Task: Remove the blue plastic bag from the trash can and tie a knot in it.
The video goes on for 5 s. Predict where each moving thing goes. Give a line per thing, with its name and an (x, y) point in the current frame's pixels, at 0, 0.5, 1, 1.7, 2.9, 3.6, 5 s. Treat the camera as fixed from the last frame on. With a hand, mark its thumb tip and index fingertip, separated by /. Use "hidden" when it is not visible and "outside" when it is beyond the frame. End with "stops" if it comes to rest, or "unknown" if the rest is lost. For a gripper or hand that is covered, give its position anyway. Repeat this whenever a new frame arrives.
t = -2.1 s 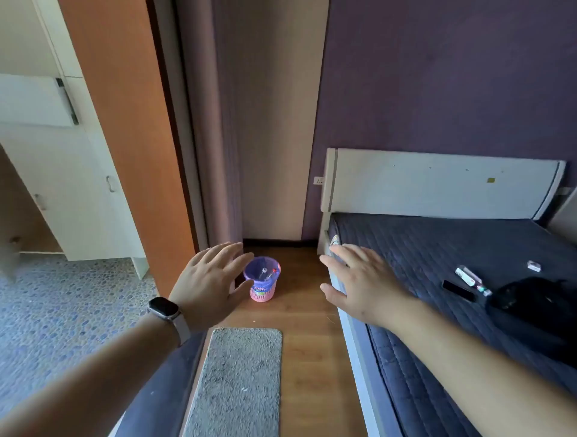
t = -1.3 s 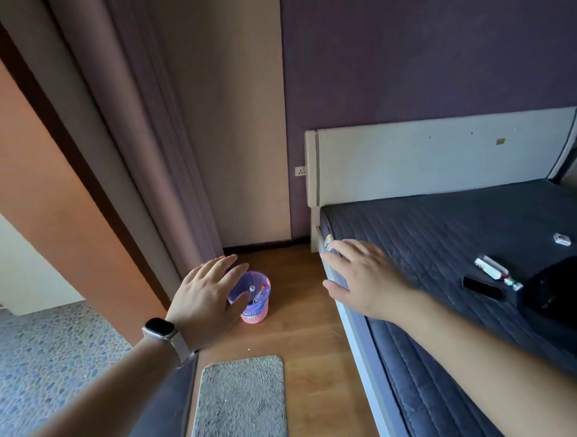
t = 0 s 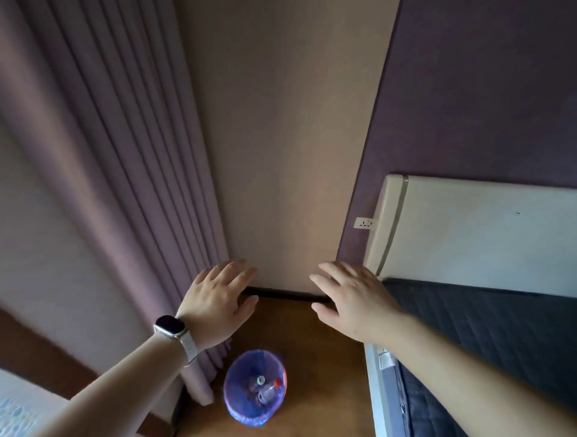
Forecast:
left hand: (253, 298)/(252, 272) (221, 259)/(211, 244) (221, 263)/(200, 260) (249, 335)/(230, 334) (311, 389)/(294, 395) (260, 416)/(258, 425) (265, 403)/(268, 404)
right hand: (314, 302)/(313, 275) (259, 240)/(251, 229) (240, 233)/(223, 231) (258, 303)/(243, 302) (310, 350)/(296, 346) (270, 355)/(264, 347) (270, 365)/(274, 360)

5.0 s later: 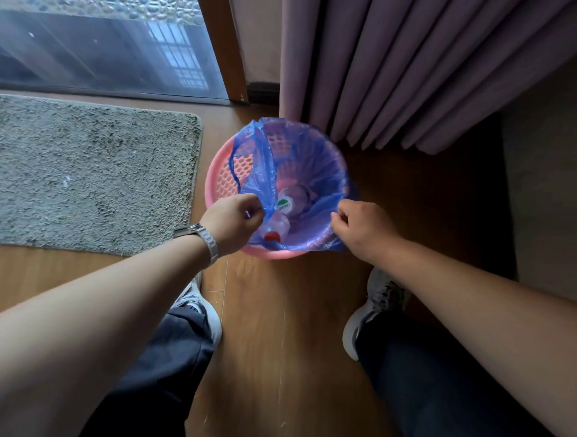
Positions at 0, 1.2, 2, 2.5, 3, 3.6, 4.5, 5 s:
blue plastic bag: (293, 185) (308, 192) (324, 199) (318, 187) (308, 192) (309, 194) (312, 193) (311, 171)
left hand: (260, 212)/(256, 217) (277, 193)/(276, 199) (316, 168)/(319, 168) (298, 214)/(296, 219) (270, 199)/(263, 202) (276, 244)/(270, 237) (275, 171)/(265, 163) (297, 131)/(289, 118)
right hand: (335, 211)/(346, 221) (361, 239)/(365, 248) (372, 182)/(376, 194) (350, 225)/(352, 230) (369, 214)/(376, 206) (374, 211)/(381, 219) (379, 155)/(382, 167) (348, 117)/(345, 123)

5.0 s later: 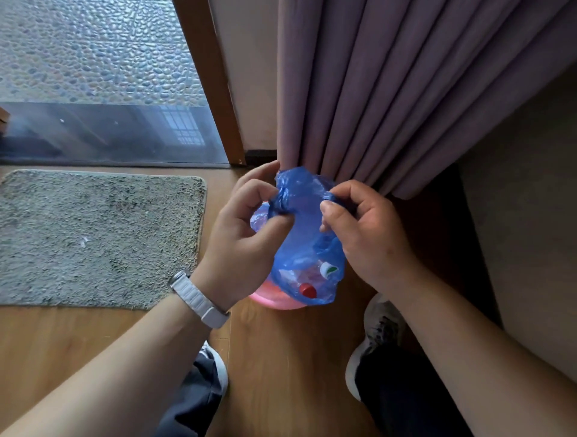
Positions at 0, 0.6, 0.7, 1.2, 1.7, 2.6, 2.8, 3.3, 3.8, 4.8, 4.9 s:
blue plastic bag: (302, 239) (289, 267) (289, 268) (301, 265) (300, 266) (313, 268) (312, 271) (306, 271) (299, 266) (304, 253) (303, 252)
left hand: (291, 215)/(286, 207) (298, 219)/(292, 200) (297, 221)/(298, 201) (305, 215)/(295, 207) (292, 209)/(290, 220) (318, 247)/(312, 217) (319, 245)/(311, 224) (314, 234)/(305, 219) (306, 227)/(294, 219) (302, 228)/(311, 212) (306, 229)/(312, 214)
right hand: (324, 202)/(322, 206) (294, 206)/(282, 196) (291, 213)/(277, 199) (306, 219)/(293, 207) (310, 211)/(295, 210) (322, 209)/(308, 207) (321, 214)/(310, 210) (316, 230)/(301, 237) (314, 238)/(310, 227) (316, 225)/(313, 230) (315, 228)/(310, 236)

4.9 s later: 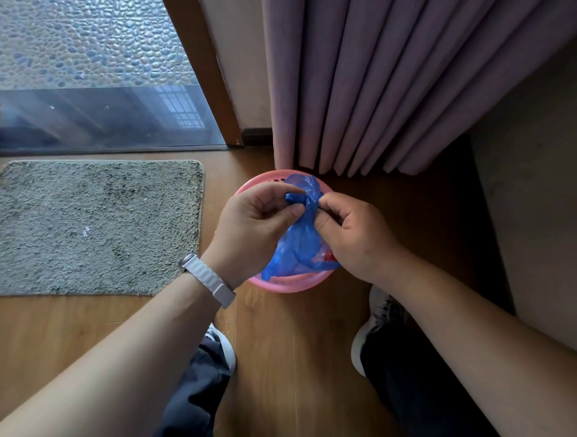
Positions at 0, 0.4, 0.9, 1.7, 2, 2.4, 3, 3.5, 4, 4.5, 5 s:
blue plastic bag: (298, 234) (297, 236) (302, 227) (298, 227) (291, 238) (298, 249) (295, 239) (296, 247) (301, 250) (298, 235) (300, 249)
left hand: (300, 210)/(306, 193) (295, 197)/(301, 199) (277, 196)/(275, 207) (254, 190)/(261, 194) (271, 194)/(270, 191) (304, 212)/(296, 195) (302, 198)/(296, 184) (298, 205)/(295, 177) (299, 211)/(301, 182) (287, 217)/(299, 191) (295, 211)/(294, 204)
right hand: (310, 208)/(305, 217) (307, 213)/(310, 230) (351, 177)/(353, 193) (363, 184)/(358, 196) (322, 205)/(326, 213) (309, 199)/(309, 206) (302, 222)/(302, 217) (307, 218)/(299, 213) (302, 207)/(298, 206) (321, 195)/(318, 201) (312, 208)/(311, 208)

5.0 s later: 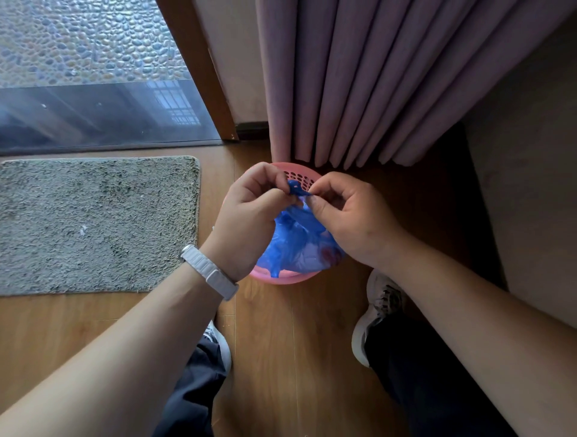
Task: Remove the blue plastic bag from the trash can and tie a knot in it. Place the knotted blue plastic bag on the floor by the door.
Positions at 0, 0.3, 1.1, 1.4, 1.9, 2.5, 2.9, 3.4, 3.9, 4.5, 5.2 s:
blue plastic bag: (296, 239) (284, 225) (140, 4) hidden hidden hidden hidden hidden hidden hidden hidden
left hand: (290, 202)/(288, 194) (283, 188)/(284, 176) outside unknown
right hand: (307, 198)/(305, 199) (288, 217)/(283, 193) (200, 44)/(208, 38) unknown

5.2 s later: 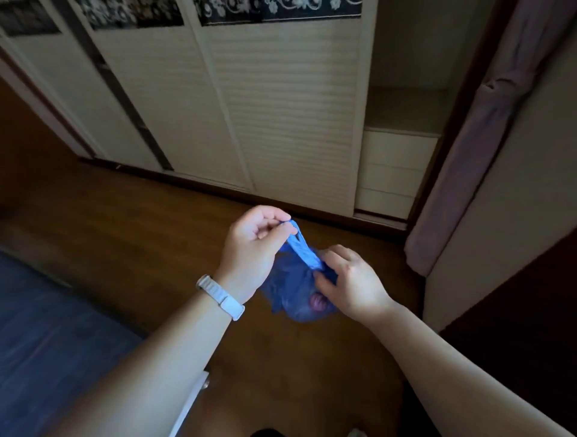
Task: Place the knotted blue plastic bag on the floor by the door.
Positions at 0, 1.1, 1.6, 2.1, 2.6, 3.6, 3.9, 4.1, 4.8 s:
blue plastic bag: (296, 281) (187, 147) (178, 110) (137, 113) (75, 108) (19, 101) outside outside outside
left hand: (289, 226)/(290, 220) (178, 119)/(174, 112) (170, 84)/(169, 80) (122, 89)/(120, 87) (59, 91)/(55, 87) (3, 87)/outside outside outside outside
right hand: (316, 274)/(313, 258) (204, 151)/(204, 146) (185, 119)/(181, 114) (146, 117)/(143, 114) (87, 110)/(85, 108) (31, 107)/(25, 104) (4, 115)/(1, 113) outside outside

